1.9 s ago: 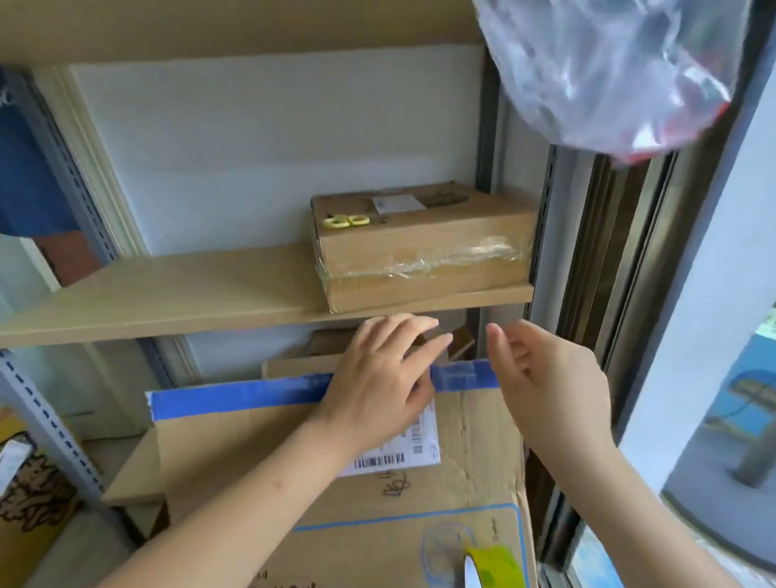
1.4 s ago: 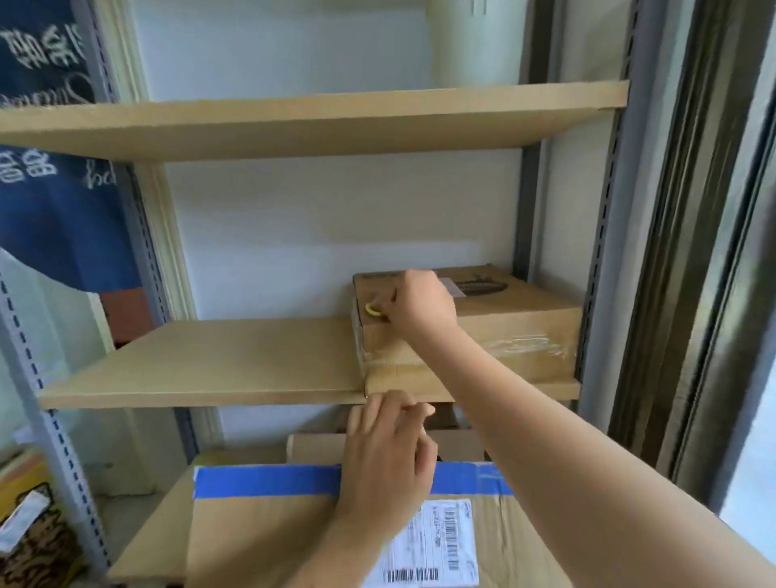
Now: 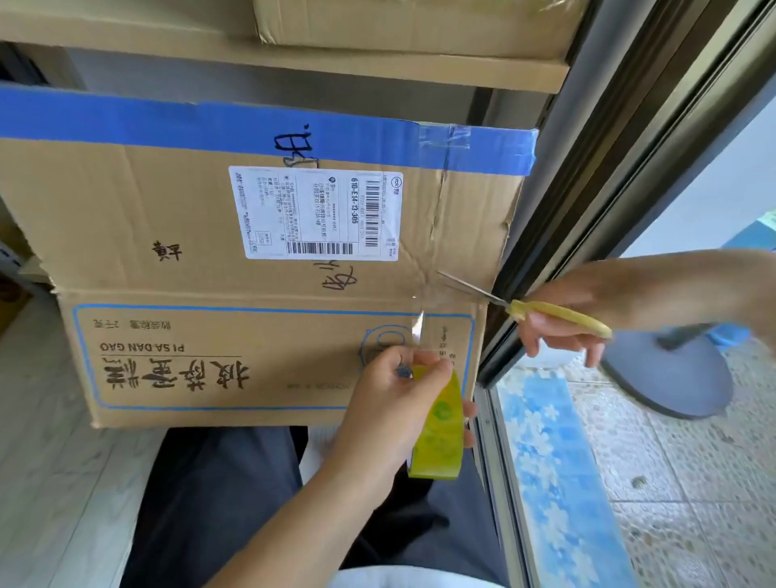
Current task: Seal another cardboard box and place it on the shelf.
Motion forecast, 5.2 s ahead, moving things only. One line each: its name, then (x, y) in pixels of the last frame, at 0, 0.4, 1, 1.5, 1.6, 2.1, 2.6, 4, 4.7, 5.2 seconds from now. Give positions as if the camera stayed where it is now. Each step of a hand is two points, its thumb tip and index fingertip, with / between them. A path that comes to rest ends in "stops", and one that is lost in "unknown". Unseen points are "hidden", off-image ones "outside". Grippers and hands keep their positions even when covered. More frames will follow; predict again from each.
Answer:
yellow-green tape roll: (436, 424) (427, 422) (402, 471) outside outside outside outside hidden hidden hidden
yellow-handled scissors: hidden (504, 336) (513, 384) outside outside outside stops
left hand: (452, 360)/(440, 365) (446, 363)/(438, 369) (447, 398)/(432, 402) outside outside outside outside unknown

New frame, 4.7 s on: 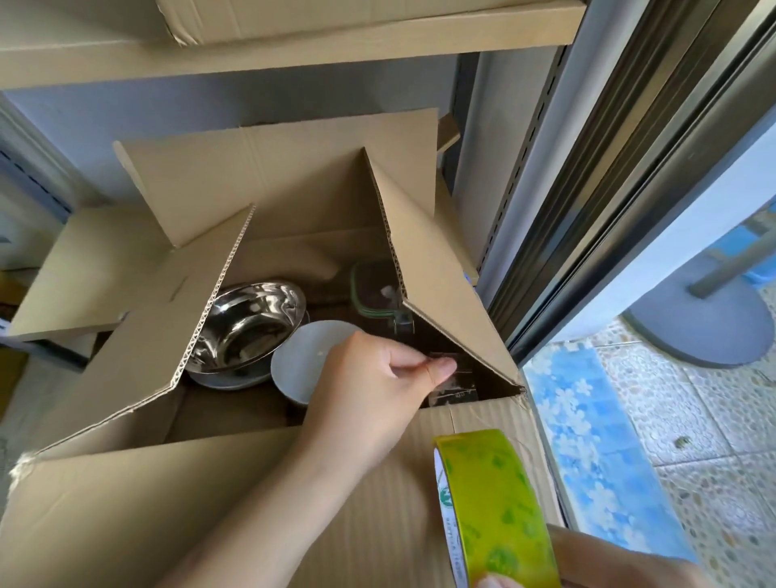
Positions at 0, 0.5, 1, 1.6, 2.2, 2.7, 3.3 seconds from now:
cardboard box with blue tape: (285, 370) (285, 370) (285, 370) (285, 370) (274, 571) (274, 523) (271, 473)
yellow-green tape roll: hidden hidden hidden outside outside outside (539, 579)

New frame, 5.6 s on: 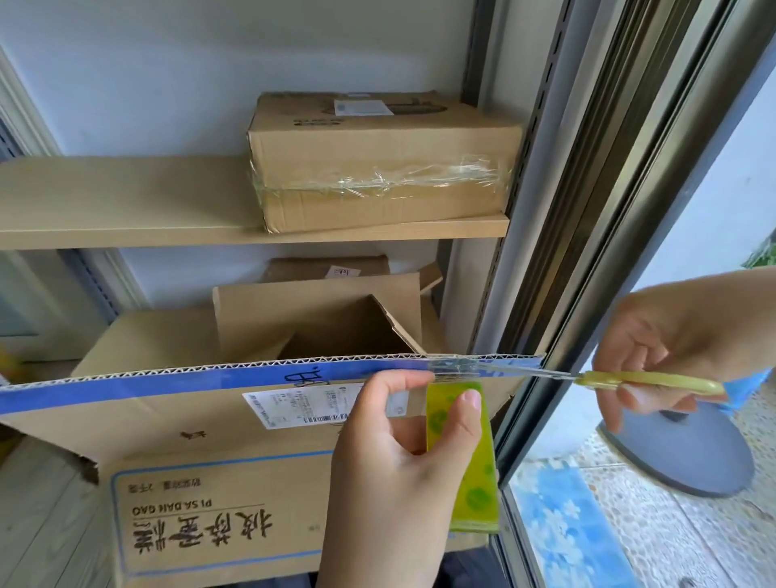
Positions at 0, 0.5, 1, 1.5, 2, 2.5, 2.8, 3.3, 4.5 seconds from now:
yellow-green tape roll: hidden hidden hidden (384, 489) (246, 142) (145, 158) (45, 186) (63, 276) (82, 281)
yellow-handled scissors: hidden hidden hidden (542, 344) (386, 73) (380, 101) (377, 116) stops

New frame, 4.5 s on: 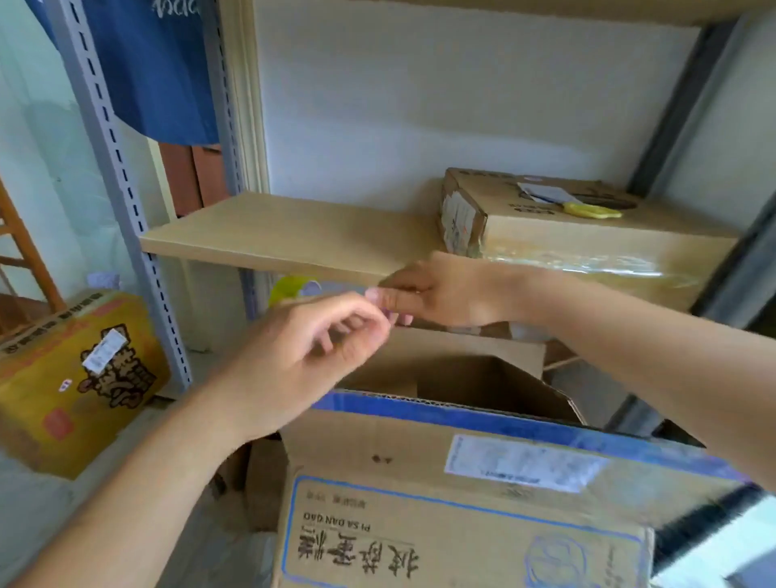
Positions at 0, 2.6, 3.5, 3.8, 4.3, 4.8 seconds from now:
cardboard box with blue tape: (473, 479) (440, 540) (403, 526) (366, 497) (357, 491) (328, 466)
left hand: (387, 317)/(393, 326) (495, 471)/(479, 436) (322, 408)/(302, 438) (305, 360)/(299, 382) (280, 396)/(229, 365) (273, 438)/(267, 407)
right hand: (360, 290)/(374, 322) (592, 498)/(590, 526) (570, 470)/(567, 471) (510, 477)/(514, 474) (468, 488)/(473, 471) (380, 512)/(370, 475)

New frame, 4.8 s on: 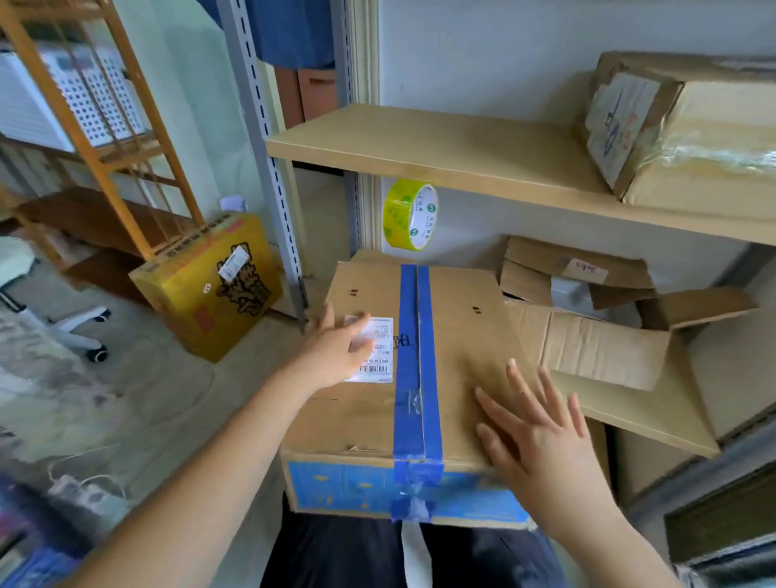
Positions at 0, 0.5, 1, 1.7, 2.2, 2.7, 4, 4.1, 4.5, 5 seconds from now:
cardboard box with blue tape: (412, 388) (427, 368) stops
yellow-green tape roll: (411, 215) (411, 215) (405, 194) (421, 276) (412, 257) (414, 259) (414, 285) (414, 288) (430, 312) (428, 329)
left hand: (375, 339)/(369, 313) (383, 229)/(393, 232) (416, 168)/(417, 202) (430, 261)/(432, 273) (418, 249)/(420, 255) (422, 256)/(423, 259) (419, 265)/(430, 281) (416, 266)/(430, 288) (423, 282)/(439, 318) (434, 287)/(444, 326)
right hand: (481, 419)/(472, 386) (453, 202)/(458, 209) (409, 177)/(421, 178) (408, 241)/(410, 250) (405, 248)/(411, 259) (395, 247)/(402, 257) (397, 254)/(393, 249) (395, 264)/(391, 255) (390, 277)/(391, 253) (390, 301)/(387, 278)

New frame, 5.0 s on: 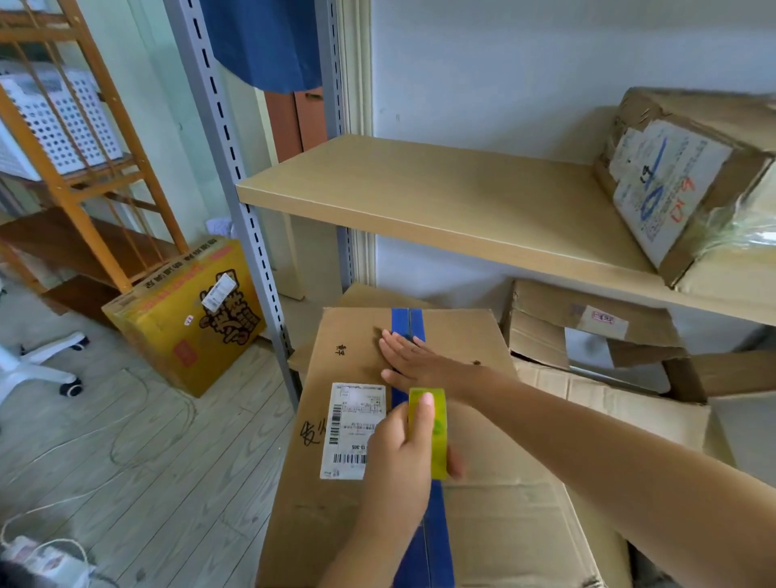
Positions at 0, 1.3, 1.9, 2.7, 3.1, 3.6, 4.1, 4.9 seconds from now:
yellow-green tape roll: (427, 433) outside outside hidden hidden (433, 567) (430, 584) outside
yellow-handled scissors: hidden hidden hidden outside outside (418, 444) (522, 538) (475, 571)
left hand: (434, 387)/(447, 427) outside (428, 587)/outside (678, 296)/(683, 284) (492, 362)/(519, 359) (436, 516)/(419, 518) (433, 530)/(436, 538) (426, 548)/(434, 558)
right hand: (383, 365)/(380, 334) (381, 389)/(385, 351) (408, 577)/(396, 468) outside outside (423, 453)/(429, 444) (522, 581)/(537, 557) (460, 579)/outside

